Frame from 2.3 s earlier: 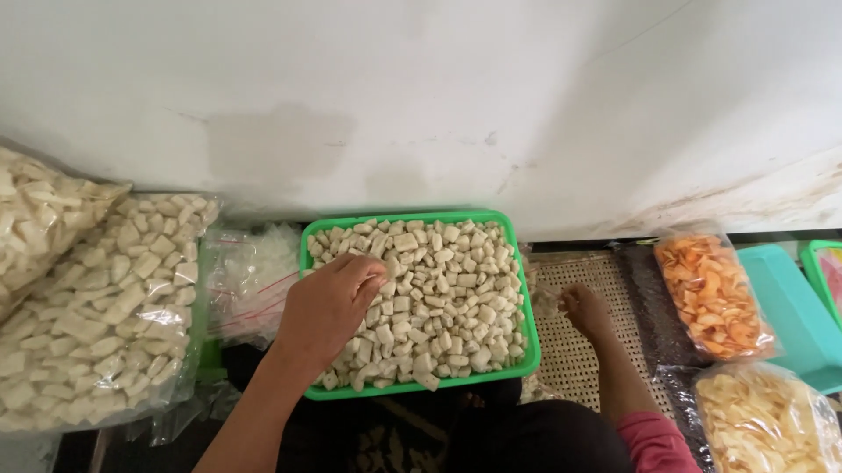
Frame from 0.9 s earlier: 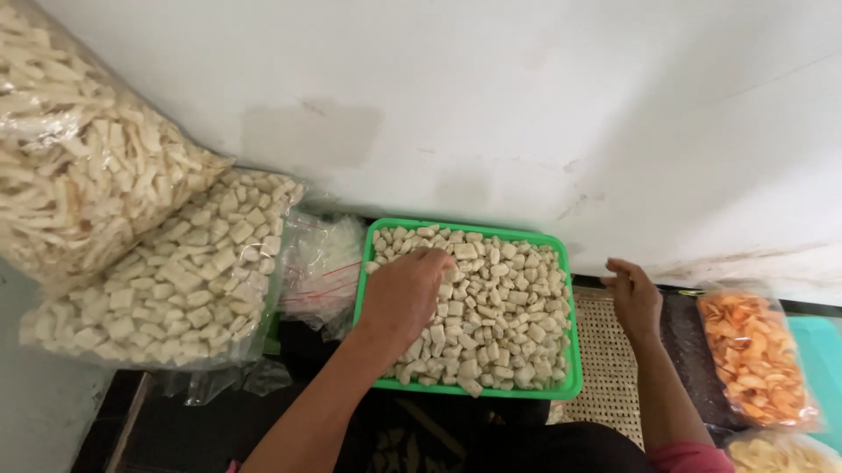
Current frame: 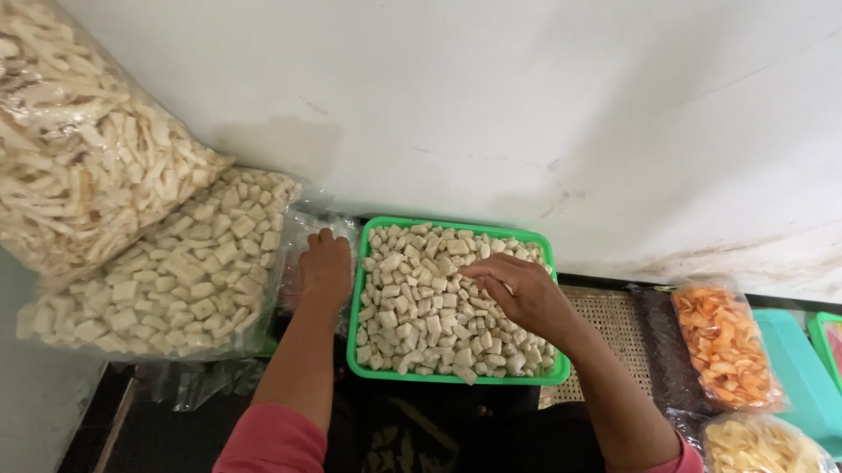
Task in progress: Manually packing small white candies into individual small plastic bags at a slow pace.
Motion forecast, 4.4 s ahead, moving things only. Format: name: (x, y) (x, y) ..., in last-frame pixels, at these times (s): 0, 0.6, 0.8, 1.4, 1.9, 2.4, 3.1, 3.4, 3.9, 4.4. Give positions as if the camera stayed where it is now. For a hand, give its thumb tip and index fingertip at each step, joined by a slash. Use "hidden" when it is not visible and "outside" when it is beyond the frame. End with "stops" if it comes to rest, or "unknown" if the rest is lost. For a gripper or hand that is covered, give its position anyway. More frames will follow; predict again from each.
small clear zip bag with red seal: hidden (426, 251) (454, 276) (463, 269) (474, 265) (485, 255) (466, 275) (472, 266) (454, 269) (453, 268)
left hand: (335, 268)/(335, 257) (405, 254)/(414, 247) (446, 270)/(455, 263) (459, 269)/(453, 265) (450, 275)/(451, 271) (441, 274)/(443, 274) (460, 272)/(458, 270) (461, 277)/(443, 278) (456, 272)/(433, 271) (453, 274)/(434, 271)
right hand: (485, 276)/(464, 273) (481, 271)/(475, 238) (468, 282)/(464, 262) (486, 265)/(485, 243) (503, 258)/(499, 250) (516, 249)/(512, 244) (492, 264)/(488, 249) (501, 256)/(497, 240) (477, 274)/(468, 261) (478, 275)/(462, 260)

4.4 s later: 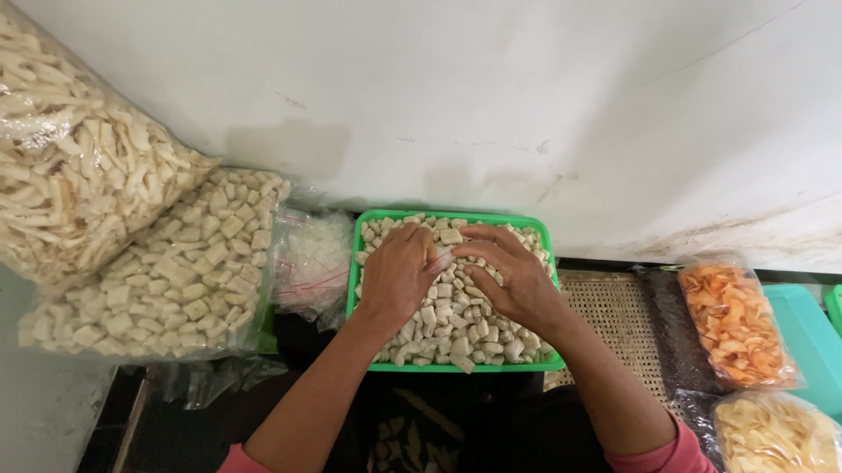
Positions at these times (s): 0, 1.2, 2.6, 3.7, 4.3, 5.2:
small clear zip bag with red seal: (443, 259) (443, 253) (433, 260) (421, 242) (408, 234) (414, 241)
left hand: (445, 265)/(425, 263) (434, 249)/(421, 258) (414, 248)/(414, 243) (401, 238)/(394, 235) (383, 235)/(389, 225) (385, 228)/(396, 227)
right hand: (468, 265)/(451, 251) (461, 265)/(447, 257) (445, 298)/(436, 270) (441, 299)/(429, 284) (404, 269)/(397, 265) (402, 270)/(411, 296)

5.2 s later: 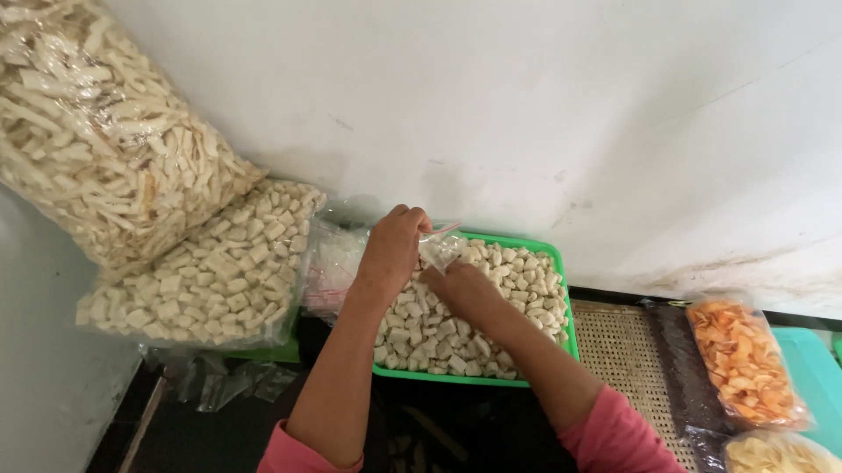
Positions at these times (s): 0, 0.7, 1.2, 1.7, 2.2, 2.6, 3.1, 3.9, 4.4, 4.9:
small clear zip bag with red seal: (442, 247) (465, 264) (490, 276) (485, 268) (466, 263) (464, 259) (480, 269) (477, 262) (470, 258) (477, 261)
left hand: (417, 234)/(427, 233) (450, 256)/(453, 259) (482, 257)/(480, 266) (482, 245)/(481, 253) (454, 250)/(451, 251) (446, 252)/(445, 251) (459, 256)/(463, 259) (454, 248)/(451, 254) (451, 246)/(449, 250) (455, 248)/(457, 252)
right hand: (426, 276)/(432, 301) (485, 253)/(482, 245) (500, 261)/(505, 250) (524, 277)/(495, 269) (529, 252)/(498, 234) (489, 291)/(480, 281) (496, 251)/(497, 234) (518, 251)/(496, 231) (493, 309)/(487, 296) (510, 265)/(510, 251)

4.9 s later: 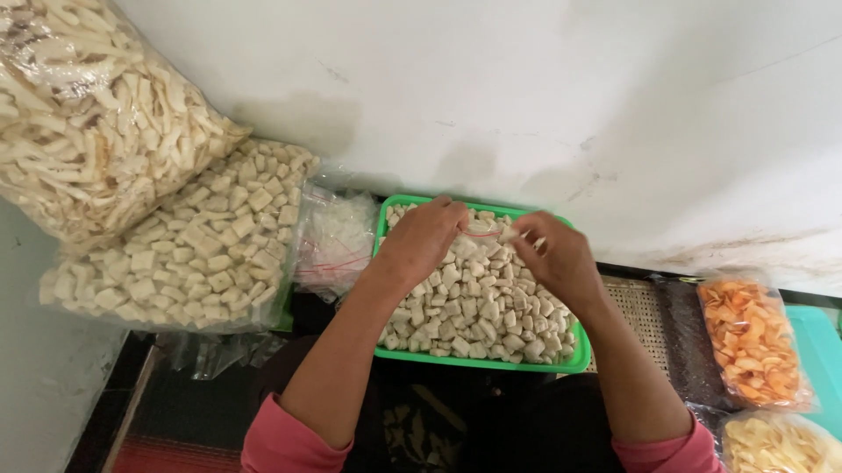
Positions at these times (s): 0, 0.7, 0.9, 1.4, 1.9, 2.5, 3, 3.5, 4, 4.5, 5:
small clear zip bag with red seal: (479, 243) (476, 255) (477, 255) (466, 226) (469, 233) (479, 255) (477, 255) (466, 222) (468, 230) (480, 251) (482, 258)
left hand: (455, 228)/(457, 233) (463, 234)/(463, 240) (467, 236)/(468, 242) (445, 219)/(447, 221) (450, 221)/(449, 224) (465, 234)/(471, 243) (467, 236)/(472, 243) (446, 216)/(445, 217) (446, 221)/(446, 222) (462, 233)/(469, 240) (462, 237)/(470, 244)
right hand: (515, 247)/(515, 232) (486, 250)/(481, 239) (489, 258)/(483, 241) (500, 270)/(500, 259) (498, 283)/(494, 273) (493, 247)/(495, 233) (519, 255)/(482, 245) (462, 285)/(454, 269) (470, 280)/(467, 267) (497, 243)/(496, 231) (505, 253)/(500, 250)

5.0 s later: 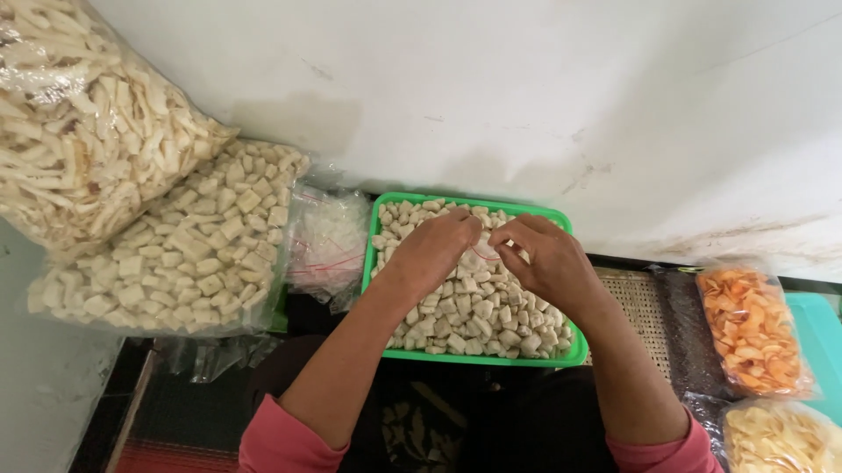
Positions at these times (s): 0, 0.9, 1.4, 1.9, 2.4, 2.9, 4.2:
small clear zip bag with red seal: (479, 256) (475, 253) (478, 240) (472, 236) (472, 236) (477, 241) (477, 242)
left hand: (458, 235)/(466, 242) (467, 232)/(470, 235) (459, 221)/(459, 228) (454, 224)/(449, 227) stops
right hand: (502, 250)/(497, 247) (492, 254)/(480, 241) (506, 239)/(501, 217) (503, 286)/(500, 275) (510, 285)/(500, 276) (519, 250)/(512, 239) (516, 253)/(508, 241)

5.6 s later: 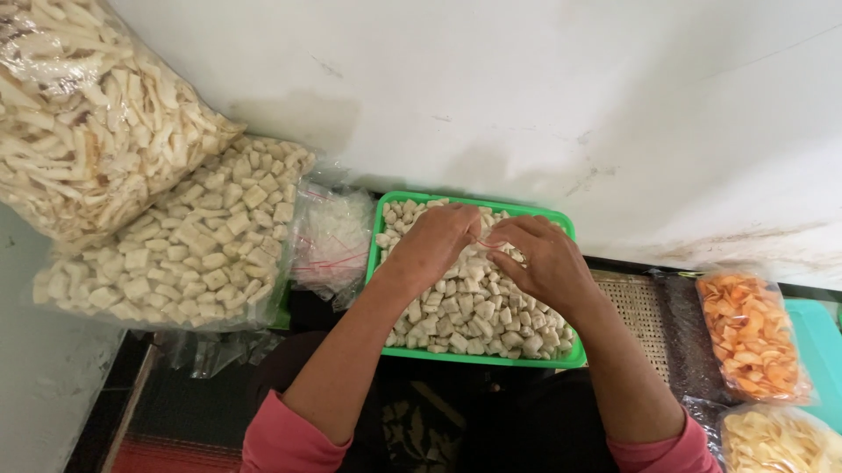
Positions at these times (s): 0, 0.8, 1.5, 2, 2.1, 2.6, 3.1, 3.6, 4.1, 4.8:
small clear zip bag with red seal: (478, 255) (481, 265) (479, 267) (481, 268) (480, 268) (486, 250) (510, 250) (617, 291) (569, 305) hidden
left hand: (471, 233)/(470, 238) (478, 245)/(485, 245) (490, 253)/(494, 219) (484, 253)/(490, 244) (484, 255)/(491, 245) (480, 235)/(492, 226) (495, 233)/(500, 225) (459, 209)/(461, 202) (441, 208)/(444, 204) (425, 194)/(425, 185)
right hand: (492, 253)/(489, 242) (496, 265)/(496, 251) (506, 268)/(498, 260) (503, 271)/(508, 258) (503, 269)/(511, 259) (523, 227)/(515, 214) (531, 239)/(527, 232) (643, 289)/(639, 290) (588, 307)/(583, 307) (575, 302)/(579, 285)

